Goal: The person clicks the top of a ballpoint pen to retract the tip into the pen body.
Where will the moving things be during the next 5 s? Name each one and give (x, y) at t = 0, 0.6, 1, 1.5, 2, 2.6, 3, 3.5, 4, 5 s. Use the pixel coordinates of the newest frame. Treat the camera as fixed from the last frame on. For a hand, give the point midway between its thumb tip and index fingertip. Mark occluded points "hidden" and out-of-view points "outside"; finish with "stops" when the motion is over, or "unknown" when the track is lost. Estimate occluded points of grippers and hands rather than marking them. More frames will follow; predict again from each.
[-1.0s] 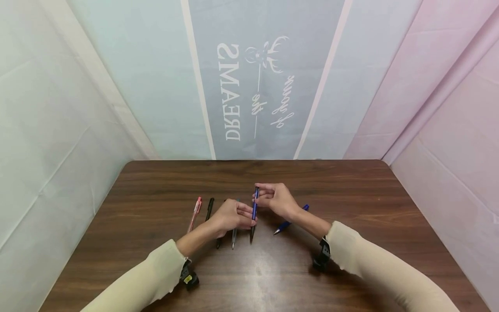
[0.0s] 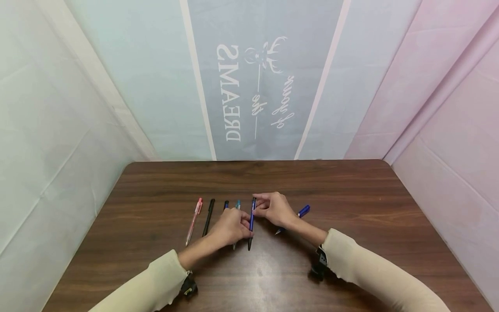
left hand: (256, 234) (255, 232) (255, 232) (256, 225) (263, 212) (283, 213) (288, 218) (290, 222) (290, 226) (290, 228)
right hand: (256, 205) (254, 209) (254, 209) (261, 203) (275, 197) (298, 196) (312, 197) (313, 206) (310, 208) (303, 200)

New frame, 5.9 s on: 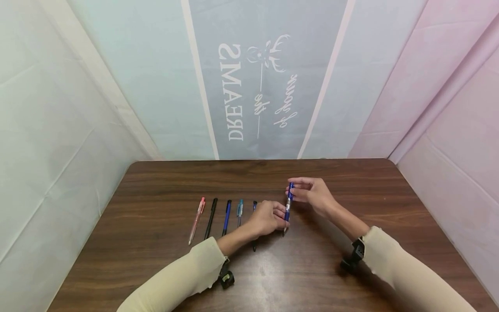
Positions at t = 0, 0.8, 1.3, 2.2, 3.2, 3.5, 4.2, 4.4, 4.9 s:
blue and white pen with silver tip: (288, 208) (284, 207) (281, 206) (281, 209) (274, 215) (273, 219) (272, 223) stops
left hand: (293, 223) (291, 217) (290, 217) (288, 219) (281, 225) (279, 229) (278, 233) stops
right hand: (295, 186) (285, 184) (282, 185) (282, 189) (278, 194) (277, 198) (277, 202) stops

